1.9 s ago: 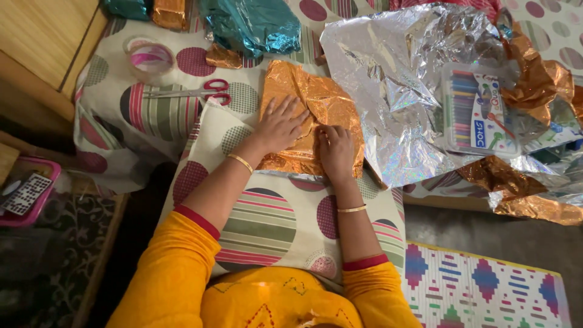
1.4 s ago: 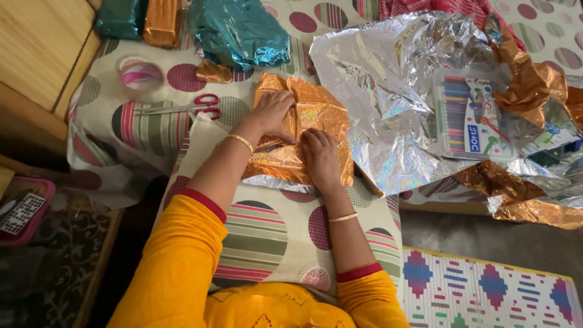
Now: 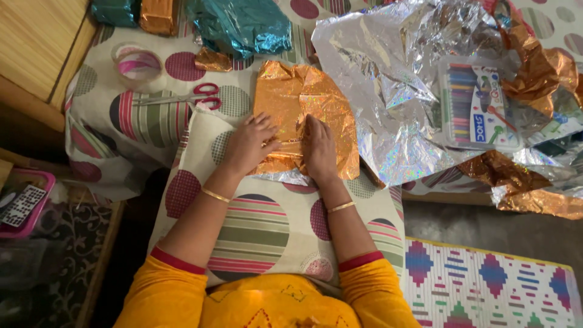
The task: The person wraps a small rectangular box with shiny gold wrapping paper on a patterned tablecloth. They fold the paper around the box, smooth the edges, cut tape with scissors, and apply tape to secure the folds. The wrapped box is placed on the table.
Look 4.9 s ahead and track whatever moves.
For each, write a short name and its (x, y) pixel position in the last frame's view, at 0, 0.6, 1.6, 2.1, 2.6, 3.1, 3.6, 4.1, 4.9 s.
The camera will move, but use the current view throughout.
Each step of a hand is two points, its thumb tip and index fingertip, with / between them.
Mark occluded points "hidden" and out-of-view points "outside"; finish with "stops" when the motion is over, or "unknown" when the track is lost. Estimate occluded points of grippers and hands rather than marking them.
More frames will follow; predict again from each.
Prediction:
left hand: (282, 144)/(277, 127) (277, 147)/(274, 128) (283, 150)/(276, 130) (281, 150)/(275, 130) (278, 148)/(268, 112) (279, 147)/(274, 126) stops
right hand: (306, 138)/(310, 116) (309, 146)/(311, 128) (302, 147)/(309, 132) (302, 148)/(309, 133) (302, 149)/(309, 133) (304, 147)/(310, 130) (302, 148)/(306, 135) (298, 147)/(302, 134) (296, 146)/(299, 135)

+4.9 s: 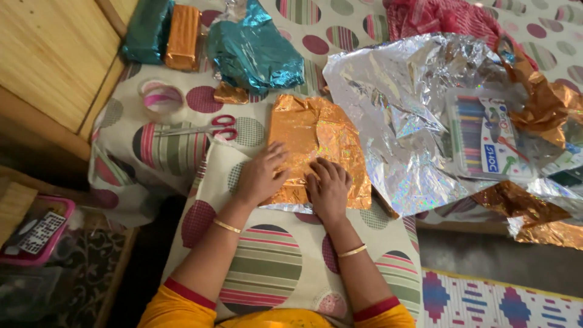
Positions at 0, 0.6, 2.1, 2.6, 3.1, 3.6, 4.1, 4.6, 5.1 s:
roll of clear tape: (164, 101) (164, 101) (164, 101) (164, 101) (170, 99) (217, 87) (304, 119) (316, 124) (325, 115)
left hand: (289, 170)/(287, 153) (296, 171)/(290, 154) (294, 164)/(286, 146) (268, 147)/(256, 150) (196, 112)/(183, 100) (204, 94)/(213, 87) (278, 118)/(285, 97) (280, 139)/(284, 138) (282, 144)/(281, 143)
right hand: (310, 176)/(313, 165) (311, 174)/(315, 158) (316, 172)/(318, 161) (274, 155)/(267, 139) (216, 134)/(217, 125) (257, 113)/(255, 96) (316, 116)/(315, 104) (328, 121)/(328, 112) (342, 115)/(345, 94)

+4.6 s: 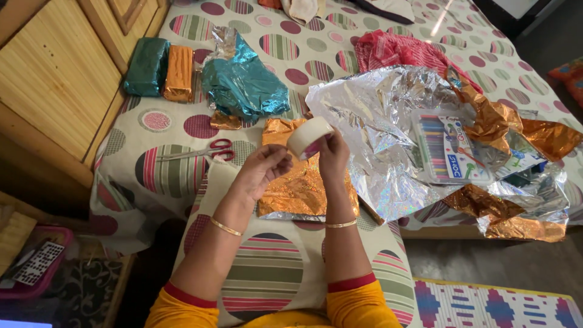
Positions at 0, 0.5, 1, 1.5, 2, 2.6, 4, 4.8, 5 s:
roll of clear tape: (311, 138) (318, 130) (287, 118) (252, 120) (252, 124) (257, 123) stops
red-handled scissors: (202, 152) (202, 152) (202, 152) (202, 152) (202, 152) (219, 150) (235, 149) stops
left hand: (281, 152)/(284, 152) (283, 157)/(281, 157) (250, 141)/(245, 138) (210, 144)/(195, 137) (217, 140)/(205, 136) (221, 134)/(210, 132) (219, 141)/(203, 134) (217, 143)/(202, 135) (219, 145)/(205, 135)
right hand: (321, 136)/(320, 128) (333, 130)/(335, 111) (307, 117)/(304, 93) (271, 118)/(253, 95) (263, 131)/(256, 99) (233, 157)/(231, 152) (239, 139)/(230, 170) (235, 149)/(231, 171) (234, 144)/(231, 170)

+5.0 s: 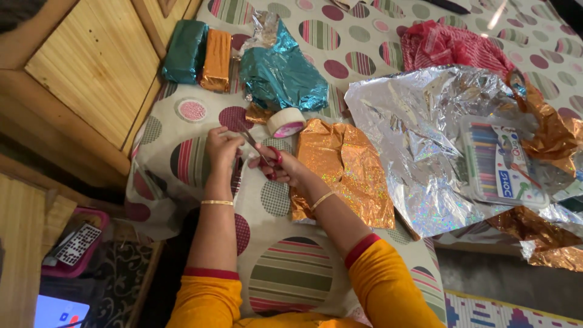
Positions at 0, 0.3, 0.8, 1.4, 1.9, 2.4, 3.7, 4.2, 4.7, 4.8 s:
red-handled scissors: (261, 152) (257, 153) (255, 151) (253, 140) (254, 154) stops
cut piece of clear tape: hidden hidden hidden (227, 121) (272, 139) (345, 160) stops
left hand: (242, 140)/(228, 128) (240, 139)/(227, 129) (240, 141)/(227, 130) (237, 127)/(227, 117) (268, 140)/(266, 134) (288, 147)/(280, 128) (347, 178)/(344, 158) (342, 181)/(336, 162) (345, 184)/(341, 162) (346, 184)/(341, 160)
right hand: (259, 144)/(253, 169) (256, 148)/(253, 168) (254, 146)/(253, 168) (250, 150)/(265, 154) (292, 138)/(281, 141) (349, 148)/(347, 148) (355, 155)/(352, 157) (350, 156)/(349, 159) (346, 158)/(347, 162) (346, 156)/(344, 162)

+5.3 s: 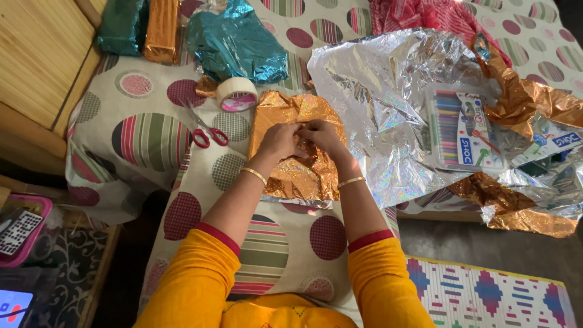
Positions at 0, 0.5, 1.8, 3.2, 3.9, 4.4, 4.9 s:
left hand: (305, 157)/(299, 128) (304, 157)/(298, 128) (298, 154)/(300, 126) (251, 151)/(240, 152) (246, 154)/(239, 172) (249, 162)/(240, 160) (234, 150)/(233, 149)
right hand: (301, 133)/(303, 134) (301, 138)/(307, 135) (300, 157)/(294, 141) (297, 182)/(291, 171) (277, 199)/(277, 187) (250, 205)/(254, 184) (258, 183)/(263, 162)

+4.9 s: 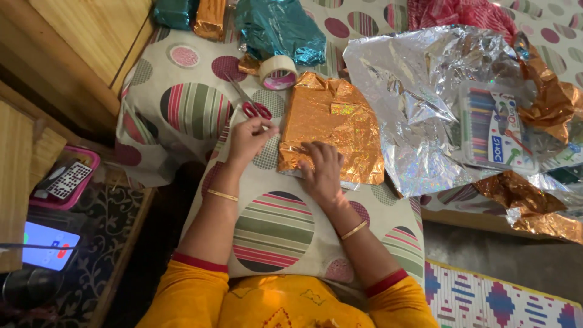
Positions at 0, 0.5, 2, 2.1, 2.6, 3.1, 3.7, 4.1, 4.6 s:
roll of clear tape: (278, 73) (280, 75) (275, 76) (271, 77) (259, 77) (257, 71) stops
red-handled scissors: (248, 101) (248, 101) (248, 101) (248, 101) (248, 101) (248, 101) (259, 102) (292, 108) (246, 108)
left hand: (275, 130)/(274, 129) (245, 69)/(237, 66) (249, 84)/(238, 78) (244, 84)/(232, 73) (234, 92)/(216, 73) (231, 94)/(193, 62) (223, 92)/(218, 90) (220, 91)/(216, 88) (217, 86)/(213, 86)
right hand: (298, 162)/(304, 143) (294, 90)/(292, 63) (278, 91)/(275, 82) (278, 92)/(272, 78) (269, 90)/(265, 90) (257, 88)/(253, 75) (275, 116)/(274, 113) (292, 116)/(286, 109) (256, 104)/(246, 129)

